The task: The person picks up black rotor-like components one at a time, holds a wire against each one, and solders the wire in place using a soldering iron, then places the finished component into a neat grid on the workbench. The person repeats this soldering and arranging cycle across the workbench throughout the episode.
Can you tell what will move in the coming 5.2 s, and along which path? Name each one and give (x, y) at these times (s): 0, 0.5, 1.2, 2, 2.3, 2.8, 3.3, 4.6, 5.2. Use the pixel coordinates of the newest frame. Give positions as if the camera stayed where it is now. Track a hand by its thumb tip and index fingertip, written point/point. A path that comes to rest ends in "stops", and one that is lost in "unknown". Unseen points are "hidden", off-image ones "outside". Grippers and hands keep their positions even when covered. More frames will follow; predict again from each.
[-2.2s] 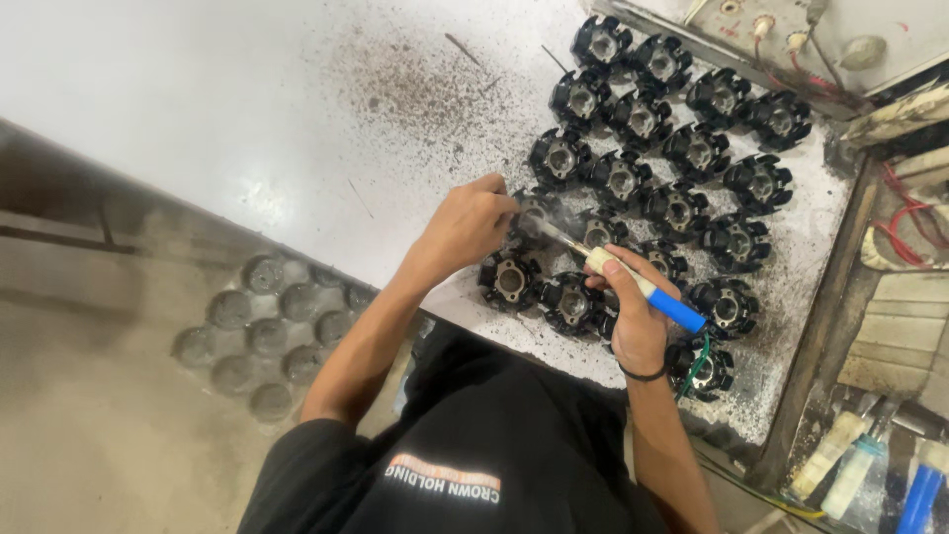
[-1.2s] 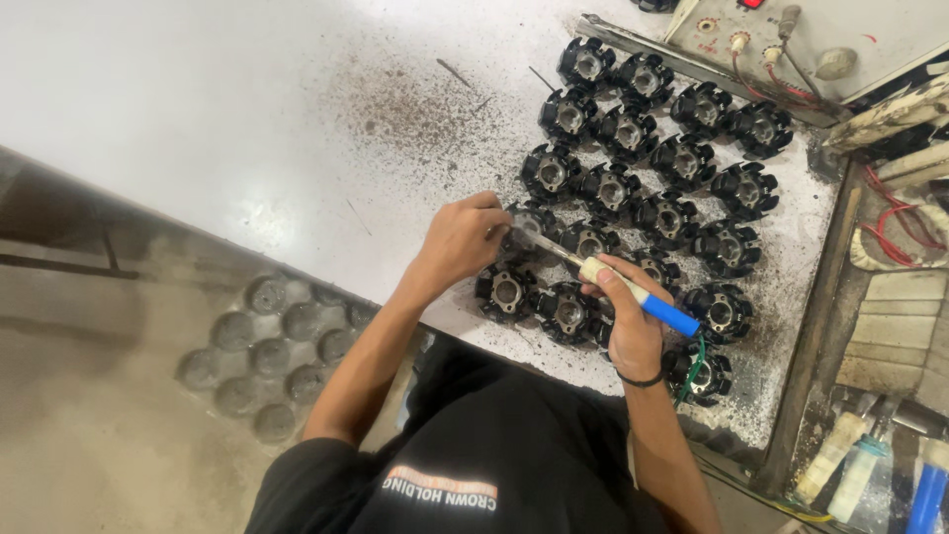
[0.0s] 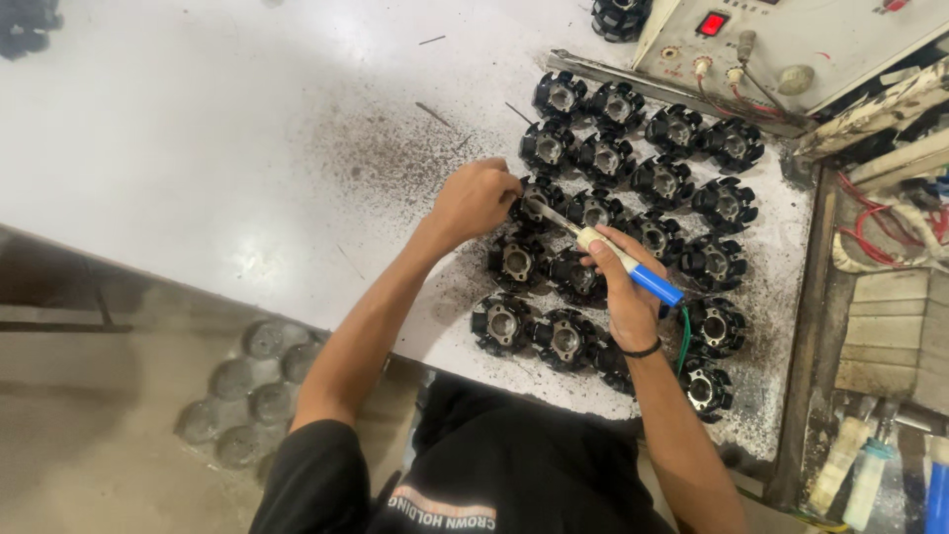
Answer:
soldering iron with blue and cream handle: (608, 249) (610, 251) (612, 249) (640, 241) (623, 186) (621, 191) (621, 190) (640, 121) (629, 137)
thin solder wire: (522, 193) (522, 195) (523, 195) (523, 183) (442, 271) (531, 147) (532, 148) (455, 225) (546, 103)
left hand: (507, 196)/(516, 195) (509, 197)/(521, 196) (513, 199)/(516, 199) (512, 193)/(517, 193) (555, 88)/(560, 78) (520, 150)/(527, 148) (518, 149)/(531, 148) outside (533, 98)/(544, 99)
right hand: (598, 246)/(597, 227) (601, 245)/(597, 229) (605, 244)/(604, 228) (634, 235)/(636, 214) (621, 183)/(622, 167) (613, 188)/(610, 174) (613, 186)/(610, 171) (632, 121)/(629, 108) (621, 134)/(620, 121)

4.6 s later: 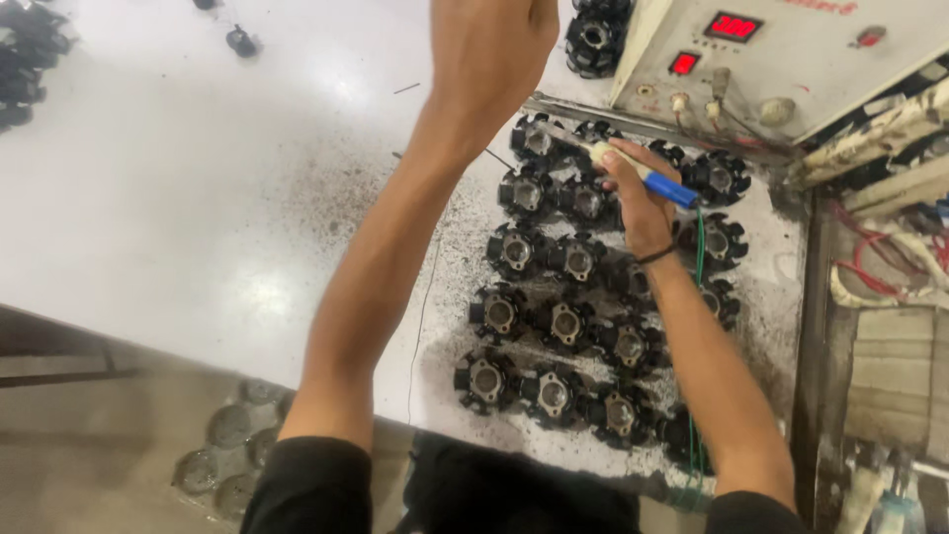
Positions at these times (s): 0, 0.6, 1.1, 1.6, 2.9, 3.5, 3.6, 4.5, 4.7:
soldering iron with blue and cream handle: (618, 160) (610, 175) (612, 176) (613, 174) (668, 189) stops
thin solder wire: (430, 282) (525, 141) (529, 137) (526, 137) (575, 141) (581, 141) stops
left hand: (541, 16)/(551, 10) (512, 137)/(523, 137) (518, 138)/(524, 139) (514, 139)/(524, 141) (564, 135)/(577, 129) (569, 138)/(577, 139) (568, 139)/(577, 139) (570, 140)/(572, 143) (571, 144)/(568, 147)
right hand: (609, 161)/(607, 146) (601, 173)/(600, 158) (604, 171)/(602, 160) (609, 169)/(605, 157) (663, 184)/(663, 168) stops

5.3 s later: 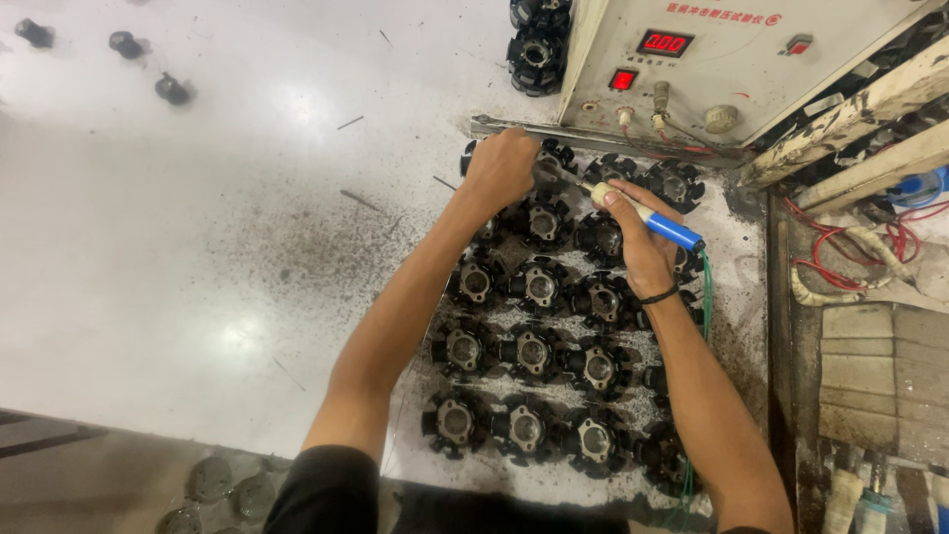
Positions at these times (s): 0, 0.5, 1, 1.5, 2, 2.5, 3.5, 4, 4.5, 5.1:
soldering iron with blue and cream handle: (620, 202) (635, 259) (623, 258) (627, 257) (628, 257) (650, 252) (624, 330) (629, 326) (627, 326) (621, 403)
thin solder wire: (537, 157) (531, 205) (529, 210) (530, 210) (530, 210) (528, 191) (525, 273) (529, 272) (531, 271) (517, 338)
left hand: (523, 162)/(525, 161) (521, 206)/(526, 203) (519, 216)/(526, 212) (519, 214)/(524, 214) (518, 217)/(521, 217) (516, 205)/(515, 202) (513, 280)/(525, 273) (517, 280)/(521, 275) (520, 273)/(520, 269) (506, 342)/(513, 335)
right hand: (609, 199)/(609, 182) (629, 251)/(629, 233) (614, 255)/(611, 236) (619, 254)/(614, 237) (619, 255)/(616, 236) (644, 249)/(642, 229) (616, 325)/(613, 305) (624, 323)/(621, 301) (623, 323)/(620, 301) (613, 402)/(613, 379)

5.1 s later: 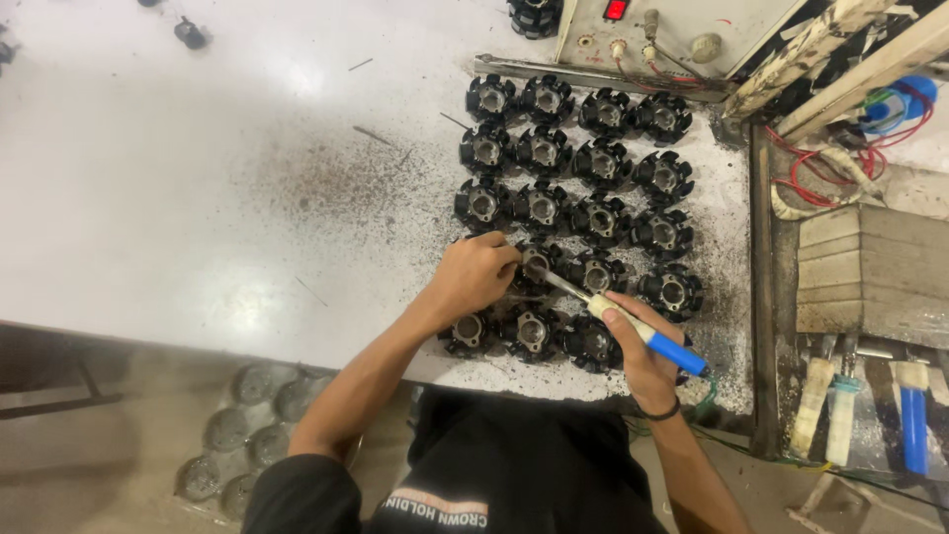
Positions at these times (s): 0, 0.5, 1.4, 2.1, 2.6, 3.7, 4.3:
soldering iron with blue and cream handle: (617, 314) (614, 316) (615, 313) (618, 395) (611, 396) stops
thin solder wire: (520, 263) (521, 264) (525, 262) (514, 328) (517, 329) (519, 324) (533, 311)
left hand: (510, 267)/(516, 261) (509, 273)/(518, 267) (515, 262)/(518, 256) (504, 333)/(510, 326) (504, 334)/(513, 330) (511, 328)/(511, 323) (515, 310)/(527, 299)
right hand: (610, 313)/(609, 295) (606, 312)/(604, 292) (607, 312)/(607, 291) (612, 392)/(606, 370) stops

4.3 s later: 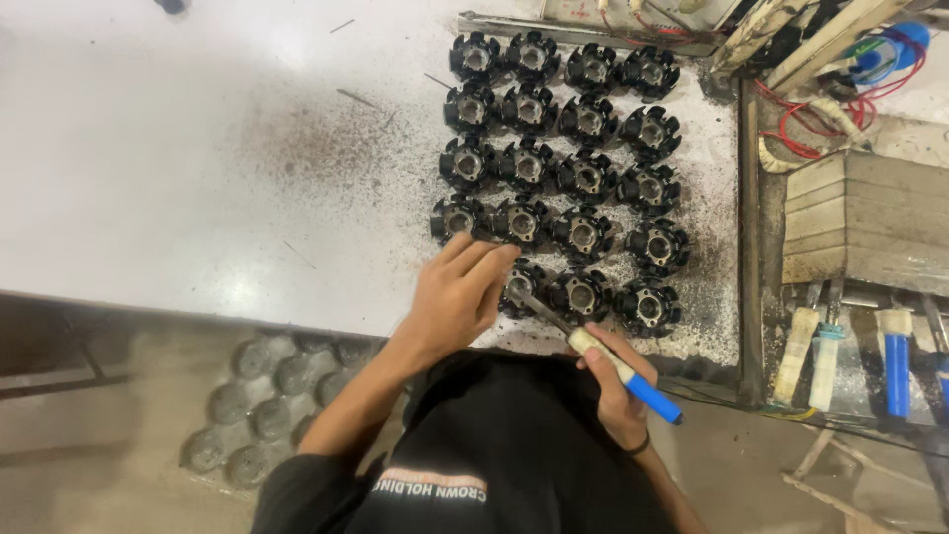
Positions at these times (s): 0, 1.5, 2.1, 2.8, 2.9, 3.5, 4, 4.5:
soldering iron with blue and cream handle: (598, 353) (663, 357) (666, 361) (665, 362) (669, 359) (667, 295) (660, 293) (658, 295)
thin solder wire: (515, 260) (567, 298) (564, 297) (566, 295) (565, 296) (565, 267) stops
left hand: (498, 260)/(508, 247) (559, 312)/(558, 305) (556, 310)/(557, 305) (559, 305)/(560, 299) (560, 305)/(559, 298) (553, 232)/(566, 226) stops
right hand: (596, 351)/(590, 327) (659, 348)/(651, 333) (662, 352)/(656, 338) (660, 352)/(653, 336) (667, 350)/(661, 334) (659, 281)/(654, 267) stops

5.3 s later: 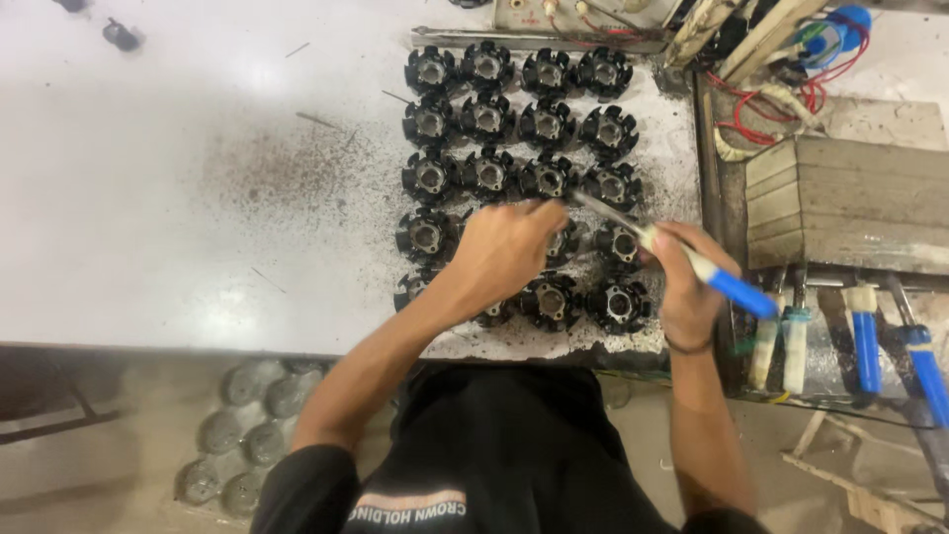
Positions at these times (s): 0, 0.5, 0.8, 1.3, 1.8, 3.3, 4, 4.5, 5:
soldering iron with blue and cream handle: (673, 252) (627, 219) (624, 222) (625, 218) (628, 217) (621, 160) (621, 159) (623, 157) (649, 151)
thin solder wire: (565, 217) (529, 178) (529, 179) (531, 177) (534, 169) (524, 134) (530, 129) (528, 127) (535, 110)
left hand: (539, 217)/(552, 216) (517, 188)/(522, 183) (518, 184)/(524, 182) (520, 181)/(529, 178) (523, 187)/(524, 185) (516, 139)/(522, 135) (517, 131)/(521, 128) (519, 132)/(523, 132) (532, 111)/(530, 118)
right hand: (661, 238)/(653, 226) (618, 207)/(613, 197) (613, 210)/(608, 198) (614, 207)/(610, 197) (616, 206)/(612, 195) (609, 151)/(606, 141) (607, 148)/(602, 141) (611, 146)/(606, 139) (632, 136)/(628, 126)

